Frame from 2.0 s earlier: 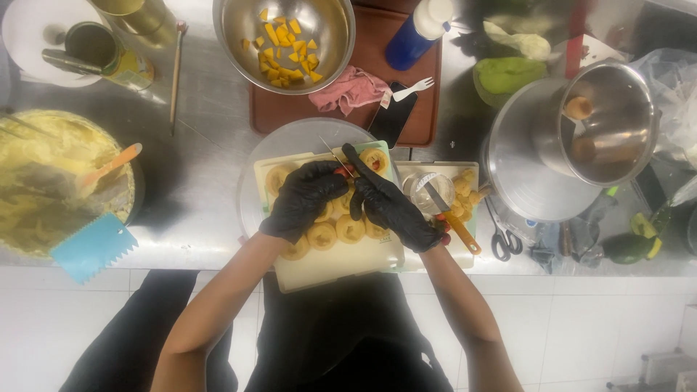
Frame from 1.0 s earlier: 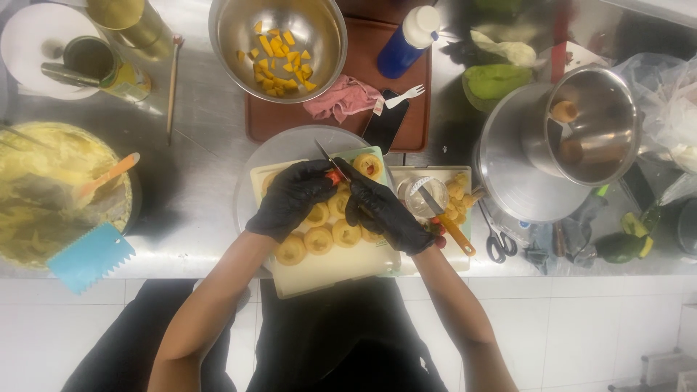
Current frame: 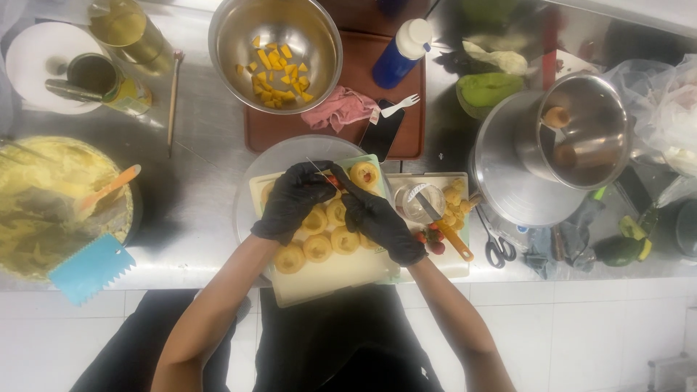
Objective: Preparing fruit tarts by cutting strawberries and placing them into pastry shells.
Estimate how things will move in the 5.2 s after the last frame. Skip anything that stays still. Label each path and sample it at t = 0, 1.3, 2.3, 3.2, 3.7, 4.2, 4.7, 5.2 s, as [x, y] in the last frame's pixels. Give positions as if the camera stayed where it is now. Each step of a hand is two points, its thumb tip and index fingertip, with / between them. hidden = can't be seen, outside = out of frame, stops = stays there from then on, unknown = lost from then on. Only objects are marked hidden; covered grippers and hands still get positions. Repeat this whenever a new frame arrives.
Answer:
small paring knife: [326, 177] [332, 152] [311, 141] [310, 155] [336, 151] [291, 192] [287, 177] [302, 174]
small cut strawberry piece: [332, 181] hidden hidden [227, 192] [287, 186] [304, 195] [303, 191] [291, 189]
left hand: [327, 192]/[326, 168] [326, 171]/[326, 169] [317, 179]/[322, 172] [226, 196]/[221, 163] [280, 195]/[289, 181] [297, 209]/[304, 192] [301, 212]/[306, 189] [283, 200]/[283, 174]
right hand: [342, 202]/[334, 172] [335, 185]/[343, 168] [327, 177]/[334, 165] [325, 179]/[333, 170] [342, 178]/[348, 159] [324, 226]/[312, 189] [313, 213]/[303, 180] [319, 196]/[310, 177]

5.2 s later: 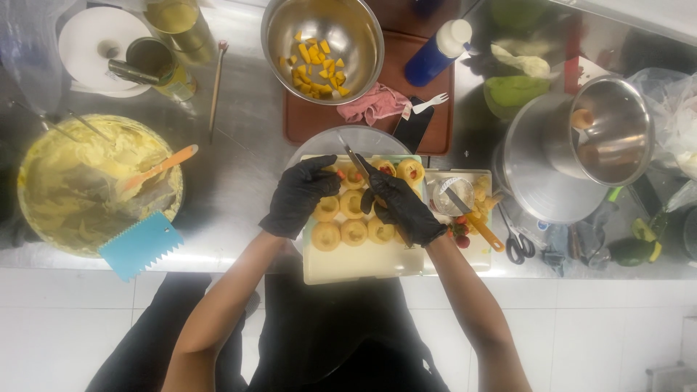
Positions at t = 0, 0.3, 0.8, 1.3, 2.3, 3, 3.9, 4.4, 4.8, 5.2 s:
small paring knife: [355, 160] [348, 163] [348, 170] [352, 166] [443, 231] [488, 258] [482, 245] [474, 246] [467, 241] [465, 239]
small cut strawberry piece: [341, 174] [348, 172] [358, 176] stops
red strawberry: [446, 233] [446, 233] [446, 233] [446, 233] [446, 233] [438, 254] [457, 241] [457, 249] [452, 245] [433, 230]
left hand: [334, 184]/[334, 160] [338, 181]/[342, 161] [347, 183]/[350, 154] [353, 187]/[344, 148] [421, 265]/[431, 256] [435, 266]/[444, 251] [472, 256]/[479, 235] [473, 265]/[483, 242] [470, 259]/[475, 231] [448, 231]/[453, 222]
right hand: [373, 180]/[360, 164] [374, 190]/[360, 161] [365, 198]/[359, 168] [372, 185]/[359, 167] [432, 245]/[447, 239] [441, 258]/[460, 248] [496, 286]/[492, 242] [472, 282]/[490, 243] [468, 277]/[475, 243] [471, 263]/[464, 239]

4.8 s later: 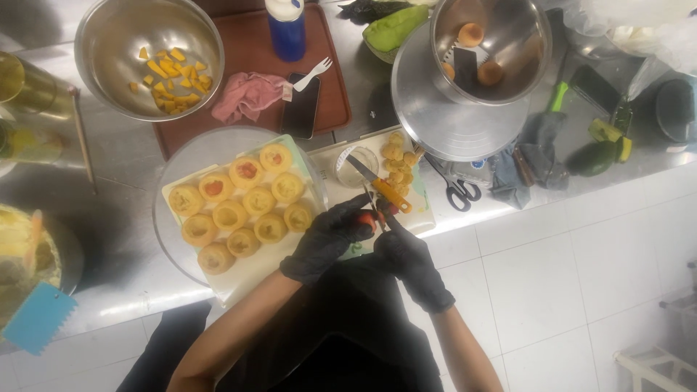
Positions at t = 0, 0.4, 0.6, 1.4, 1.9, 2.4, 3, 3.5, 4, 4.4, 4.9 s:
small paring knife: [377, 210] [375, 209] [357, 209] [320, 195] [258, 183] [226, 203] [186, 206] [192, 200] [222, 193] [238, 188] [209, 191]
red strawberry: [366, 219] [343, 209] [353, 203] [338, 209] [285, 201] [263, 208] [231, 219] [216, 221] [245, 200] [244, 189] [239, 188]
left hand: [370, 231]/[373, 199] [340, 209]/[351, 196] [344, 209]/[349, 191] [332, 223]/[332, 197] [271, 215]/[273, 191] [246, 223]/[249, 207] [205, 232]/[211, 214] [220, 243]/[221, 210] [225, 204]/[232, 189] [215, 204]/[228, 192] [220, 199]/[223, 185]
right hand: [385, 248]/[388, 209] [381, 234]/[379, 207] [355, 248]/[375, 195] [338, 231]/[340, 188] [278, 213]/[266, 185] [253, 226]/[235, 190] [215, 230]/[205, 198] [221, 203]/[215, 207] [240, 215]/[226, 181] [247, 205]/[234, 173] [232, 208]/[221, 177]

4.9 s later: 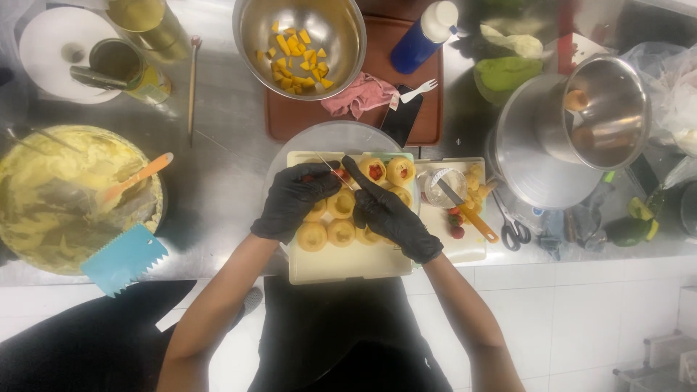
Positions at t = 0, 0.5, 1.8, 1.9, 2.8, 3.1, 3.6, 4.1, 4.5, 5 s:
small paring knife: [338, 175] [339, 164] [340, 134] [349, 135] [335, 134] [313, 149] [310, 171] [310, 159] [309, 153] [307, 172]
red strawberry: [339, 175] [332, 181] hidden hidden [290, 166] [299, 165] [306, 169] [308, 181] [298, 169] [308, 173]
left hand: [334, 184]/[336, 170] [341, 193]/[342, 166] [333, 163]/[338, 156] [331, 162]/[331, 154] [282, 169]/[293, 147] [307, 179]/[299, 155] [304, 184]/[299, 161] [311, 192]/[306, 164] [303, 178]/[299, 164] [311, 187]/[314, 168]
right hand: [359, 198]/[349, 165] [355, 195]/[351, 166] [349, 176]/[353, 135] [350, 171]/[353, 138] [344, 169]/[353, 146] [337, 188]/[335, 152] [334, 209]/[317, 161] [326, 193]/[315, 158] [333, 177]/[318, 166] [322, 194]/[316, 158]

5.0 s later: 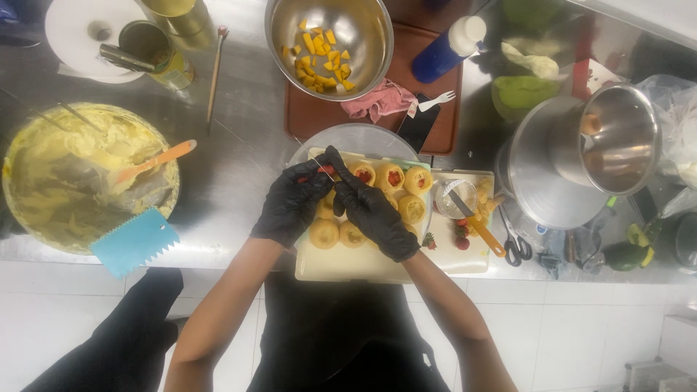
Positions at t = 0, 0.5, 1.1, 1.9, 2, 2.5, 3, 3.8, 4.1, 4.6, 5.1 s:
small paring knife: [325, 170] [318, 157] [314, 164] [342, 146] [326, 143] [313, 135] [307, 134] [317, 136] [348, 136] [453, 196] [424, 190]
red strawberry: [323, 171] [313, 169] [325, 174] [334, 177] [333, 177] hidden hidden hidden hidden [379, 177] [410, 193]
left hand: [326, 185]/[330, 167] [321, 176]/[319, 161] [321, 184]/[316, 172] [329, 178]/[334, 164] [328, 179]/[336, 172] [322, 176]/[322, 174] [331, 173]/[315, 161] [335, 178]/[319, 169] [333, 177]/[323, 175] [380, 179]/[393, 161] [409, 206]/[410, 177]
right hand: [338, 193]/[335, 157] [345, 189]/[332, 163] [336, 200]/[329, 165] [342, 185]/[342, 156] [339, 183]/[339, 153] [328, 179]/[328, 142] [322, 174]/[326, 153] [326, 176]/[330, 152] [353, 169]/[358, 150] [452, 231]/[439, 212] [429, 228]/[428, 193]

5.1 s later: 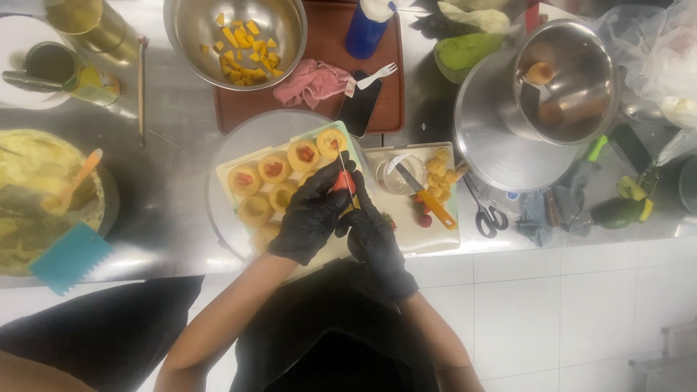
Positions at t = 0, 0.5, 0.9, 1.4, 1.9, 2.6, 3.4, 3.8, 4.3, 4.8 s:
small paring knife: [347, 177] [352, 182] [353, 185] [354, 175] [366, 182] [341, 175] [336, 165] [333, 171] [334, 157] [337, 156]
red strawberry: [343, 182] [351, 180] [355, 184] [347, 191] [346, 186] [338, 184] [327, 181] [315, 179] [315, 175] [321, 176]
left hand: [342, 196]/[340, 165] [345, 189]/[344, 165] [344, 194]/[344, 170] [334, 197]/[341, 178] [329, 184]/[340, 175] [338, 191]/[341, 175] [335, 191]/[333, 173] [335, 185]/[335, 171] stops
right hand: [354, 216]/[358, 180] [359, 218]/[364, 180] [359, 210]/[361, 178] [365, 200]/[348, 175] [379, 211]/[373, 176] [352, 197]/[344, 165] [358, 200]/[348, 182] [355, 200]/[341, 192] [356, 185]/[342, 166] [361, 178]/[347, 163]

